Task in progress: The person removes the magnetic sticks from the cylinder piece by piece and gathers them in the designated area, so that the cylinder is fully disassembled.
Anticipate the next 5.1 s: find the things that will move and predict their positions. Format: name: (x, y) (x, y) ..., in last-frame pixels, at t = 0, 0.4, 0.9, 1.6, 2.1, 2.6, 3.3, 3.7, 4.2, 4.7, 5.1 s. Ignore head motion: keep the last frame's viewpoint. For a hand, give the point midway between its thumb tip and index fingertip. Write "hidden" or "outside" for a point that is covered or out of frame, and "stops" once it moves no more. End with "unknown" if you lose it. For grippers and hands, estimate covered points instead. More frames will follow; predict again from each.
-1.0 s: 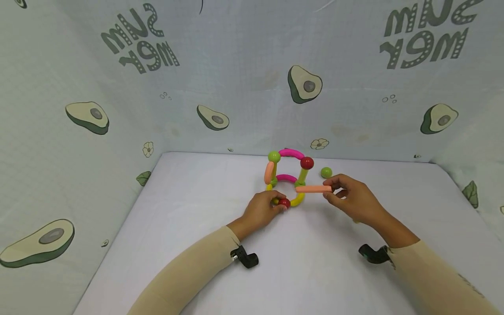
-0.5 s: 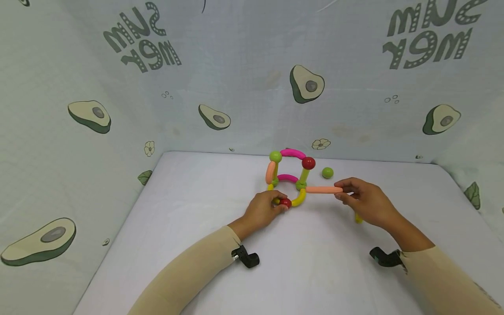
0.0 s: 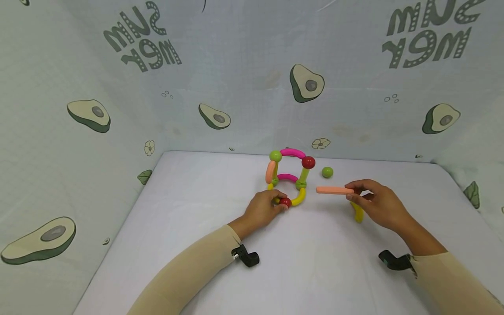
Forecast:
straight peach magnetic stick: (335, 190) (343, 191) (353, 193) (364, 198) (369, 201) (377, 204) (388, 208) (390, 209) (389, 209) stops
left hand: (297, 204) (297, 204) (297, 204) (297, 205) (297, 205) (297, 205) (297, 205) (297, 203) (297, 202) (296, 202) (287, 209)
right hand: (358, 194) (366, 194) (376, 197) (387, 201) (392, 203) (401, 206) (415, 210) (418, 210) (414, 211) (402, 204) (364, 205)

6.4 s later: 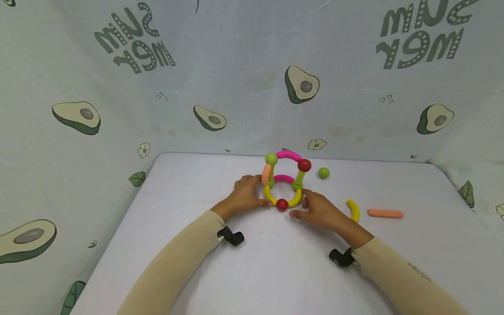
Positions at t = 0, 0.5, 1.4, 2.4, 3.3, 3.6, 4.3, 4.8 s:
magnetic stick-and-ball cylinder frame: (285, 183) (288, 194) (287, 189) (286, 189) (284, 187) (283, 188) (281, 187) (280, 186)
curved peach magnetic stick: (266, 174) (269, 188) (271, 184) (274, 185) (276, 187) (278, 188) stops
curved pink magnetic stick: (289, 155) (297, 181) (291, 161) (286, 157) (279, 158) (275, 159) (268, 160) (266, 159)
right hand: (305, 205) (306, 195) (306, 184) (309, 184) (305, 209) (307, 209) (309, 202) (308, 198)

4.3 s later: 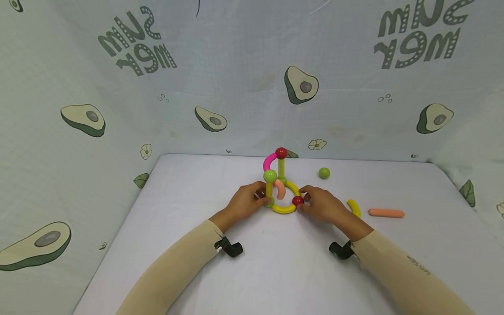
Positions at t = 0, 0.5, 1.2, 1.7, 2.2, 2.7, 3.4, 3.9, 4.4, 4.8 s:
curved peach magnetic stick: (281, 188) (281, 187) (281, 185) (281, 191) (283, 193) (283, 194) (282, 194) (295, 194) (311, 199) (320, 199)
left hand: (279, 197) (278, 195) (279, 177) (287, 181) stops
right hand: (310, 201) (309, 197) (289, 184) (289, 186) (291, 194) (289, 198) (287, 199) (301, 197) (316, 202) (326, 203)

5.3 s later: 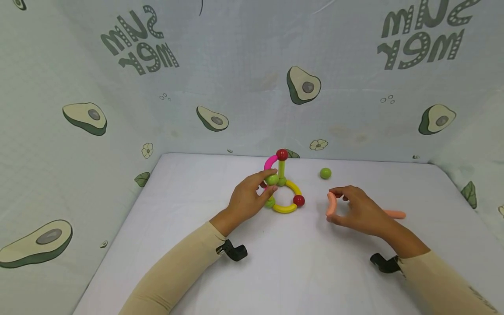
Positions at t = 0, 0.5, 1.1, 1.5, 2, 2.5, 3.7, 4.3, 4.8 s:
curved peach magnetic stick: (332, 204) (341, 207) (346, 210) (348, 211) (349, 211) (349, 207) (349, 207) hidden hidden
left hand: (286, 181) (286, 181) (287, 181) (287, 182) (286, 182) (286, 181) (280, 178) (276, 171) (280, 170)
right hand: (339, 207) (348, 210) (353, 213) (355, 214) (356, 215) (354, 211) (295, 185) (288, 166) (281, 161)

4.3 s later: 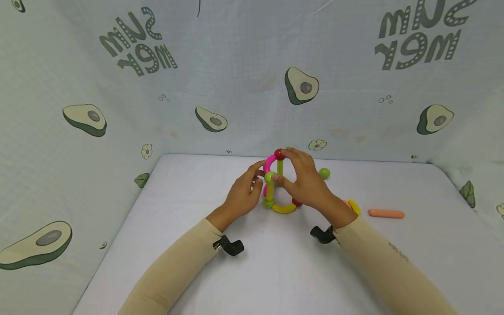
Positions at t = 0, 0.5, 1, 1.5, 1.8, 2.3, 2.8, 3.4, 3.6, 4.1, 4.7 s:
curved pink magnetic stick: (268, 162) (268, 162) (269, 163) (270, 163) (270, 163) (270, 164) (269, 166) (270, 167) (269, 167) (268, 168) (260, 169)
left hand: (274, 171) (279, 170) (282, 173) (282, 177) (282, 178) (282, 180) (280, 179) (283, 178) (283, 181) (282, 182) (276, 180)

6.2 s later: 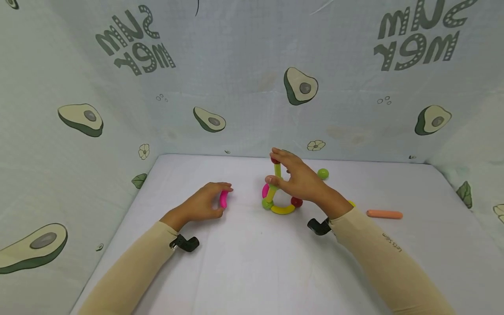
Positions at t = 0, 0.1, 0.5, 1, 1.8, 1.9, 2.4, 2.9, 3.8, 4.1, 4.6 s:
curved pink magnetic stick: (223, 199) (222, 200) (215, 202) (211, 203) stops
left hand: (236, 201) (235, 202) (228, 204) (224, 204) (273, 197) (277, 196) (281, 197) (278, 198) stops

